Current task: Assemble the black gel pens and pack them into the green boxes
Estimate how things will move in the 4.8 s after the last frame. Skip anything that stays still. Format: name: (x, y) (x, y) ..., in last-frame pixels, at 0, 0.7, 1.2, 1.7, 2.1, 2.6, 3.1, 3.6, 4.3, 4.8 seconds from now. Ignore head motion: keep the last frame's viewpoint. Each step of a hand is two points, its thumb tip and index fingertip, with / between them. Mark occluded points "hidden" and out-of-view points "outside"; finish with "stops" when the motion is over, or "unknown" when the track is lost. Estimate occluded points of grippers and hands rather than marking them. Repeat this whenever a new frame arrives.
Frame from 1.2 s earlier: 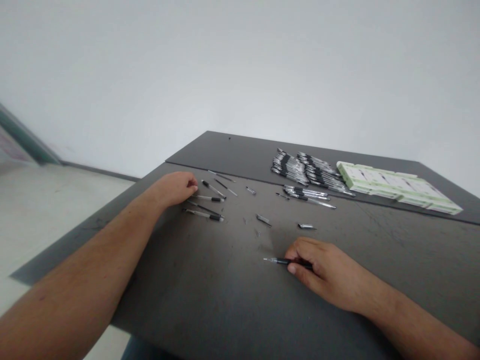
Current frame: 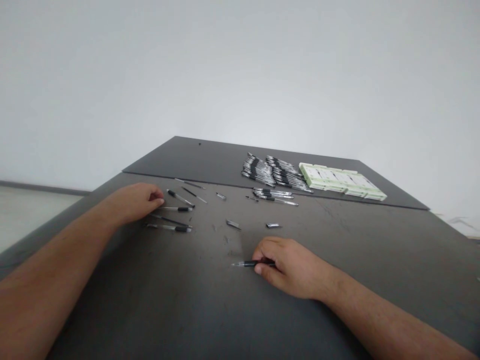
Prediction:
clear pen barrel with black grip: (256, 263) (255, 263) (255, 263) (255, 263) (255, 264) (255, 263) (255, 262) (256, 262) (256, 262) (260, 252)
right hand: (258, 270)/(257, 268) (257, 270)/(256, 268) (256, 270)/(256, 268) (256, 270)/(256, 268) (257, 269)/(256, 268) (256, 269)/(256, 267) (258, 268)/(256, 267) (257, 267)/(256, 267) (258, 267)/(256, 267) (261, 256)/(260, 256)

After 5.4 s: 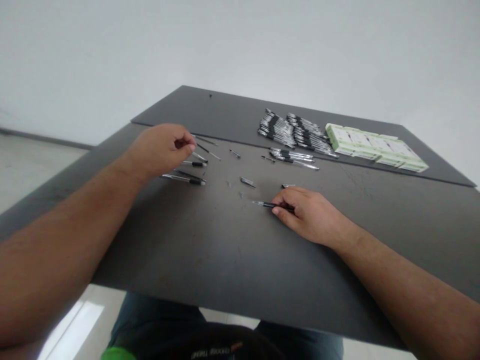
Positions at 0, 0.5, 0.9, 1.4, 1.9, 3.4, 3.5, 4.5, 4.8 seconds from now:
clear pen barrel with black grip: (276, 206) (276, 204) (276, 206) (319, 177) (331, 192) (344, 197) stops
thin ink refill: hidden (252, 199) (254, 203) (243, 174) (259, 198) (281, 204) (276, 214) (271, 189) (269, 192)
clear pen barrel with black grip: (184, 179) (184, 179) (184, 179) (184, 179) (184, 179) (211, 178) (233, 184) (297, 179) (297, 182)
left hand: (191, 146)/(191, 146) (252, 203)/(253, 200) (249, 199)/(247, 205) (215, 169)/(213, 172) (235, 191)/(233, 198) (215, 180)/(213, 179) (234, 180)/(231, 178) (257, 191)/(256, 189) (253, 185)/(250, 190)
right hand: (276, 208)/(275, 209) (276, 207)/(272, 207) (276, 209)/(273, 209) (316, 179)/(312, 178) (326, 185)/(323, 182) (278, 208)/(274, 211) (273, 218)/(270, 221) (285, 195)/(281, 197) (285, 198)/(281, 194)

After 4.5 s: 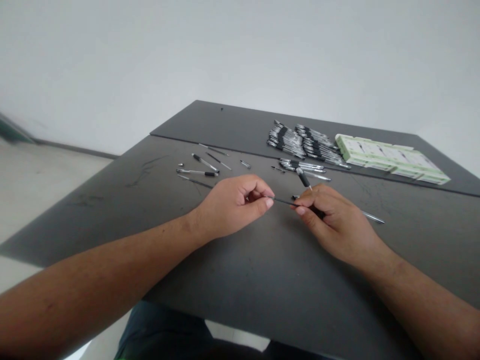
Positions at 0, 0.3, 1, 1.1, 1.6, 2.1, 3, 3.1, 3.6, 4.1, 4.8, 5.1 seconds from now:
thin ink refill: (283, 201) (282, 203) (260, 168) (263, 170) (264, 172) (278, 207) hidden hidden hidden hidden hidden hidden
clear pen barrel with black grip: (311, 192) (311, 195) (323, 187) (323, 188) (322, 189) (296, 211) (301, 204) (300, 204) (299, 206) (296, 211) stops
small silver pen tip: (252, 205) (252, 205) (252, 205) (252, 205) (252, 205) (255, 201) (262, 192) (263, 191) (270, 196) (274, 201) (275, 204) (275, 205)
left hand: (270, 202)/(269, 200) (266, 197)/(263, 201) (251, 162)/(237, 167) (252, 162)/(237, 169) (249, 167)/(240, 171) (270, 207)/(274, 207) (257, 199)/(257, 202) (259, 190)/(260, 192) (269, 195)/(268, 193) (268, 200)/(269, 200) (268, 203)/(272, 203) (268, 204)/(272, 204)
right hand: (298, 207)/(293, 209) (298, 210)/(293, 206) (316, 190)/(307, 188) (317, 190)/(307, 188) (316, 190)/(306, 188) (293, 213)/(287, 209) (299, 207)/(294, 203) (299, 207)/(294, 203) (297, 209)/(292, 205) (290, 214)/(290, 214) (291, 214)/(290, 219) (290, 216)/(292, 217)

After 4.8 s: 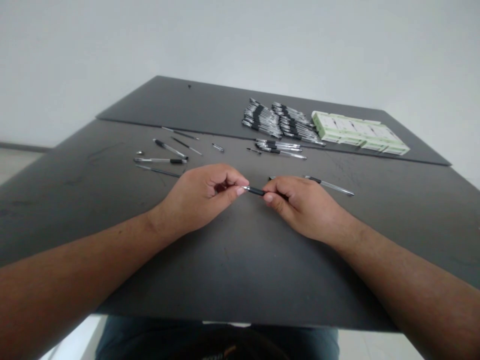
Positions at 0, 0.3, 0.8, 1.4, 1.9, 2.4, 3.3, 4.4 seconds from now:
clear pen barrel with black grip: (269, 194) (268, 195) (268, 196) (267, 199) (297, 159) (286, 167) (282, 181) (271, 188)
small silver pen tip: (246, 188) (246, 189) (245, 189) (244, 194) (284, 138) (269, 150) (258, 170) hidden
clear pen cap with black clip: (231, 177) (231, 177) (231, 177) (231, 177) (231, 177) (234, 179) (233, 172) (247, 183)
left hand: (239, 187)/(245, 187) (240, 188)/(245, 189) (240, 191)/(243, 190) (239, 192)/(242, 193) (209, 152)/(211, 145) (230, 179)/(232, 175) (228, 172)/(235, 169) (236, 182)/(245, 175)
right hand: (265, 197)/(265, 202) (264, 199)/(266, 200) (265, 200)/(265, 201) (263, 200)/(265, 206) (291, 160)/(291, 165) (282, 169)/(285, 176) (280, 181)/(274, 183) (275, 190)/(268, 192)

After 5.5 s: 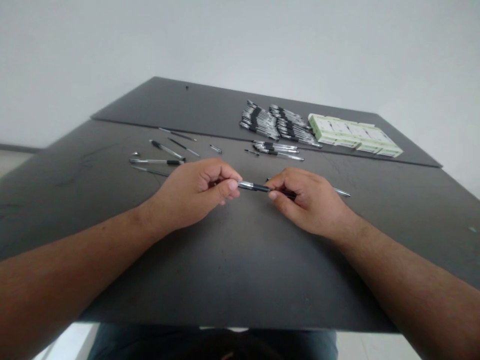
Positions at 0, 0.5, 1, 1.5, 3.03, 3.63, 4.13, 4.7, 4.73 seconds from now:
clear pen barrel with black grip: (270, 190) (270, 185) (294, 161) (294, 162) hidden hidden hidden hidden hidden
clear pen cap with black clip: (247, 185) (244, 181) (272, 160) (274, 159) hidden hidden hidden hidden hidden
clear pen barrel with black grip: (167, 149) (167, 149) (167, 149) (167, 149) (173, 154) (207, 171) (260, 198) (274, 189) (274, 189)
left hand: (237, 183)/(237, 186) (234, 177)/(230, 180) (234, 185)/(235, 189) (235, 192)/(238, 193) (177, 154)/(181, 155) (205, 144)/(211, 145) (261, 220)/(259, 220) (172, 180)/(178, 180) (173, 180)/(179, 180)
right hand: (272, 192)/(268, 195) (277, 186)/(272, 188) (298, 164)/(291, 160) (296, 164)/(291, 160) (288, 172)/(283, 171) (281, 174)/(275, 173) (251, 202)/(252, 206) (267, 184)/(262, 188) (267, 184)/(262, 188)

